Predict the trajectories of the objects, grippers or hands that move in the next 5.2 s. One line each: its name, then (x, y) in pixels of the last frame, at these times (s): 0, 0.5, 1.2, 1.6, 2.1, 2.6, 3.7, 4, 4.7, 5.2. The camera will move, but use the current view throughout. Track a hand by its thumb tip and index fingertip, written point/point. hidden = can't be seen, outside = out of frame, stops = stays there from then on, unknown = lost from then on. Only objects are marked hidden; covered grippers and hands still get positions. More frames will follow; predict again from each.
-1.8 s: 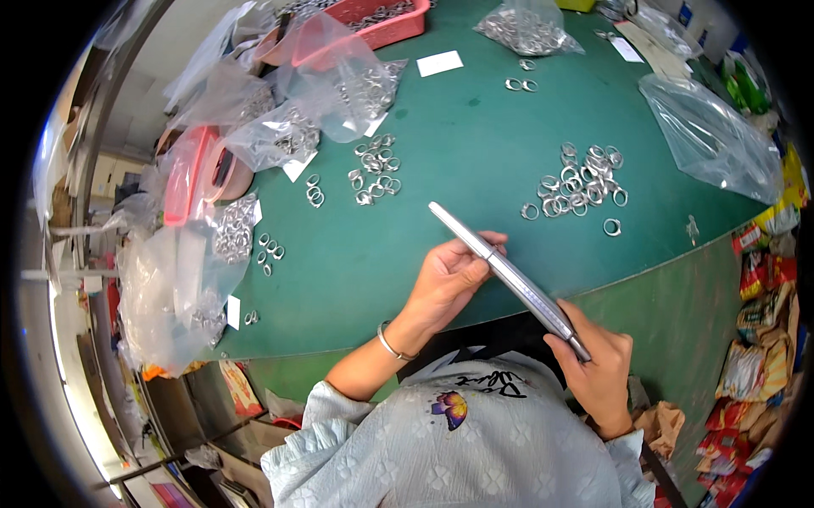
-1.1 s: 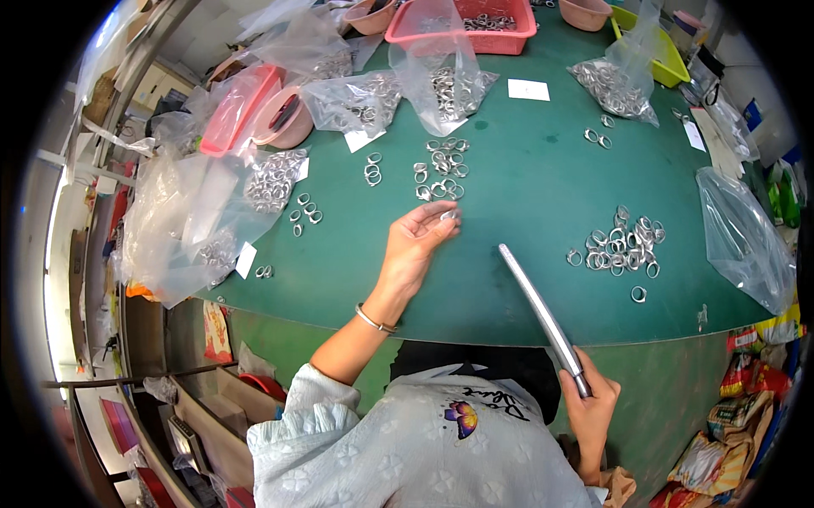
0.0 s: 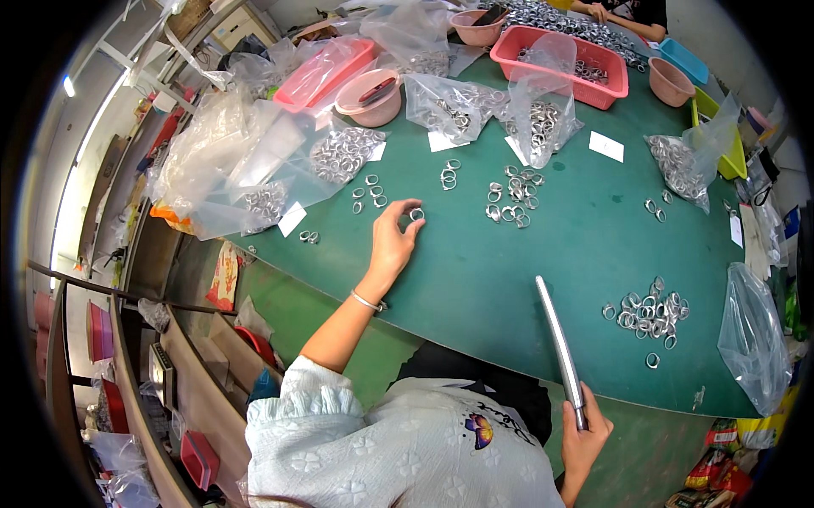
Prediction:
tapered metal ring-sizing stick: (562, 352) (560, 352) (587, 355) (584, 350) (635, 353) (640, 364) (630, 363) (612, 361) (585, 377) (575, 376)
silver ring: (416, 213) (429, 215) (512, 184) (497, 179) hidden hidden hidden hidden hidden hidden
silver ring: hidden hidden hidden hidden hidden hidden (628, 306) (629, 292) (607, 376) (602, 397)
left hand: (421, 222)/(418, 204) (434, 223)/(431, 205) (517, 192)/(520, 176) (497, 177)/(500, 166) (588, 271)/(604, 247) (630, 299)/(635, 289) (611, 314)/(628, 298) (610, 300)/(622, 281) (581, 383)/(608, 333) (578, 401)/(593, 381)
right hand: (568, 403)/(584, 385) (566, 402)/(583, 384) (581, 406)/(598, 391) (581, 402)/(597, 386) (610, 410)/(623, 398) (613, 416)/(623, 406) (608, 413)/(616, 399) (596, 420)/(609, 405) (584, 440)/(609, 419) (576, 435)/(604, 415)

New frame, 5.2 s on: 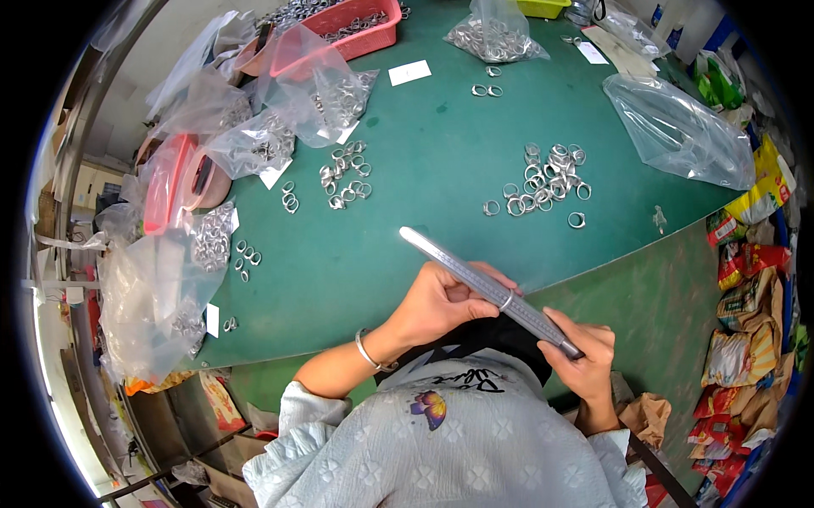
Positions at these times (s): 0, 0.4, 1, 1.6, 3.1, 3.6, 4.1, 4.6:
tapered metal ring-sizing stick: (492, 291) (491, 291) (489, 270) (516, 263) (564, 232) (520, 267) (501, 273) (489, 280)
silver ring: (506, 301) (505, 300) (498, 279) (414, 196) (284, 216) stops
silver ring: (491, 207) (491, 207) (491, 207) (491, 207) (491, 207) (449, 206) (483, 260) (476, 272)
left hand: (501, 314)/(508, 285) (500, 311)/(508, 285) (496, 284)/(504, 265) (413, 201)/(419, 189) (485, 224)/(483, 192) (447, 216)/(456, 199) (479, 274)/(487, 252) (478, 287)/(486, 264)
right hand: (540, 341)/(549, 307) (539, 344)/(549, 307) (533, 326)/(542, 295) (544, 321)/(550, 292) (576, 299)/(581, 278) (550, 322)/(557, 293) (540, 326)/(547, 293) (535, 337)/(542, 300)

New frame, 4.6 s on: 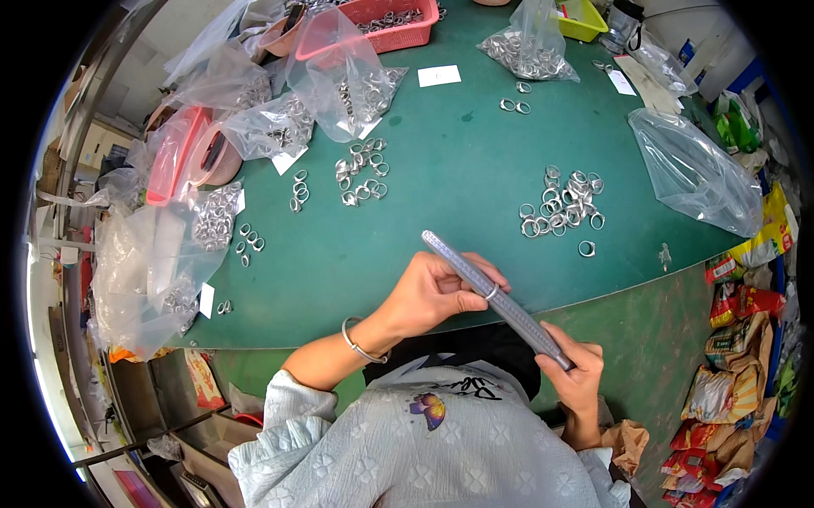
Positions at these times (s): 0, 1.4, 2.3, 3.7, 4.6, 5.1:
tapered metal ring-sizing stick: (497, 298) (512, 293) (555, 266) (625, 270) (549, 291) (528, 288)
silver ring: (491, 292) (387, 218) (351, 195) hidden hidden hidden
silver ring: hidden hidden hidden (591, 192) (571, 166) (571, 166)
silver ring: hidden hidden hidden hidden (511, 224) (534, 290)
left hand: (490, 307)/(500, 285) (387, 224)/(395, 204) (386, 208)/(359, 184) (586, 191)/(586, 183) (508, 234)/(523, 217) (527, 302)/(539, 281)
right hand: (534, 359)/(547, 324) (537, 343)/(549, 314) (564, 326)/(573, 304) (608, 324)/(614, 309) (565, 343)/(573, 318) (555, 347)/(567, 317)

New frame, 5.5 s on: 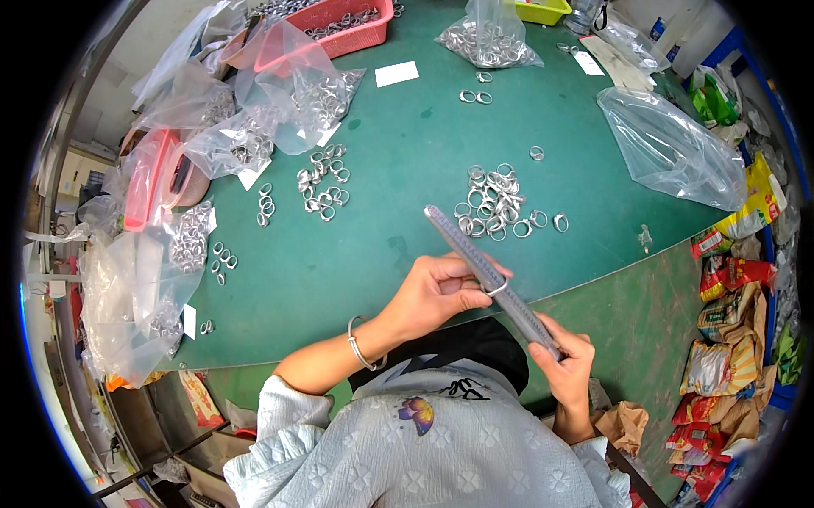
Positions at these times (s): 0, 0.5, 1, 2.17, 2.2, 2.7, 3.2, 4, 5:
tapered metal ring-sizing stick: (495, 282) (487, 280) (517, 270) (619, 256) (619, 257) (576, 259) (527, 282) (498, 302) (495, 318)
silver ring: (537, 154) (537, 154) (537, 154) (537, 154) (537, 148) (521, 174) (500, 240) (496, 301) (499, 329)
silver ring: (497, 287) (492, 285) (433, 204) hidden hidden hidden hidden hidden hidden
left hand: (491, 302)/(502, 275) (485, 296)/(494, 277) (411, 198)/(447, 206) (539, 185)/(545, 167) (541, 173)/(546, 156) (515, 172)/(518, 166) (492, 241)/(499, 205) (493, 320)/(506, 292) (494, 351)/(506, 320)
right hand: (526, 347)/(534, 314) (522, 346)/(530, 313) (545, 334)/(541, 311) (610, 314)/(604, 296) (609, 315)/(604, 297) (577, 324)/(577, 302) (544, 341)/(552, 315) (529, 364)/(546, 331) (515, 362)/(530, 330)

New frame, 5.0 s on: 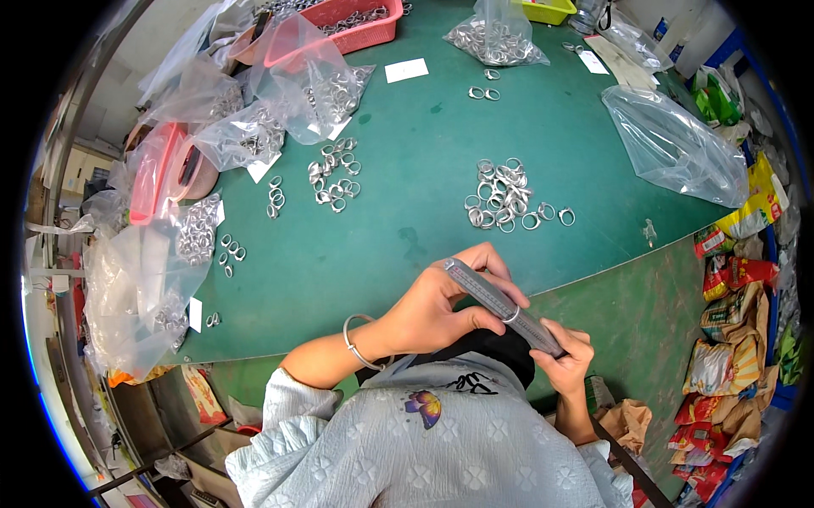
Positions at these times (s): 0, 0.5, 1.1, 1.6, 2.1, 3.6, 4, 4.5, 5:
tapered metal ring-sizing stick: (505, 309) (504, 300) (552, 260) (554, 258) (602, 249) (510, 283) (507, 284) (503, 285) (514, 267)
silver ring: (511, 315) (508, 306) (345, 200) (355, 204) hidden hidden hidden hidden hidden
silver ring: (566, 217) (566, 217) (566, 217) (566, 217) (566, 217) (525, 300) (523, 301) (525, 307) (528, 284)
left hand: (507, 336)/(518, 305) (502, 320)/(512, 293) (349, 209)/(348, 191) (356, 215)/(351, 196) (547, 226)/(558, 209) (520, 315)/(531, 291) (518, 316)/(530, 292) (519, 321)/(534, 295) (523, 296)/(534, 277)
right hand: (524, 352)/(539, 320) (521, 349)/(534, 315) (549, 322)/(558, 299) (555, 316)/(564, 293) (588, 310)/(598, 291) (538, 346)/(554, 311) (536, 346)/(551, 311) (532, 344)/(547, 309) (534, 335)/(547, 299)

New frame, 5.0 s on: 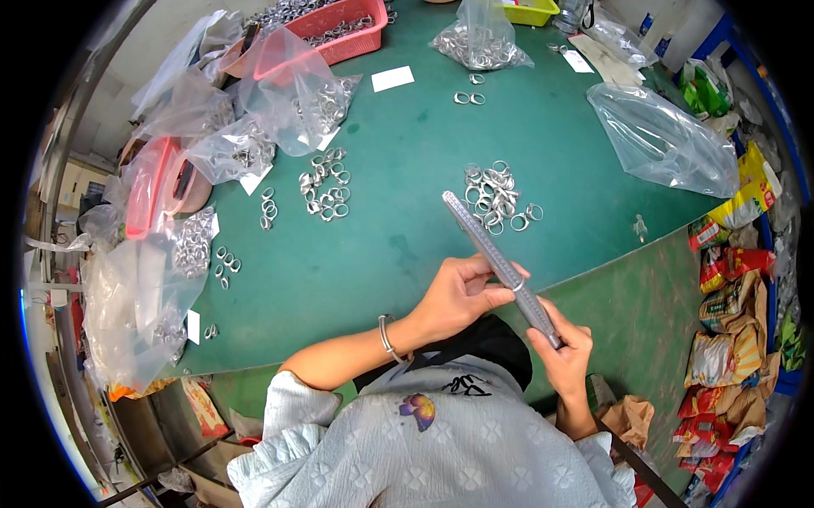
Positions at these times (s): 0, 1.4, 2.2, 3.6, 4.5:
tapered metal ring-sizing stick: (505, 269) (522, 272) (517, 271) (561, 243) (496, 289)
silver ring: (518, 284) (421, 228) (422, 244) (253, 222) (253, 222)
left hand: (513, 297)/(524, 277) (438, 240)/(439, 218) (443, 254)/(445, 235) (461, 194)/(454, 174) (428, 265)/(439, 236)
right hand: (527, 335)/(539, 299) (535, 328)/(544, 301) (532, 327)/(538, 302) (562, 308)/(570, 286) (526, 339)/(533, 308)

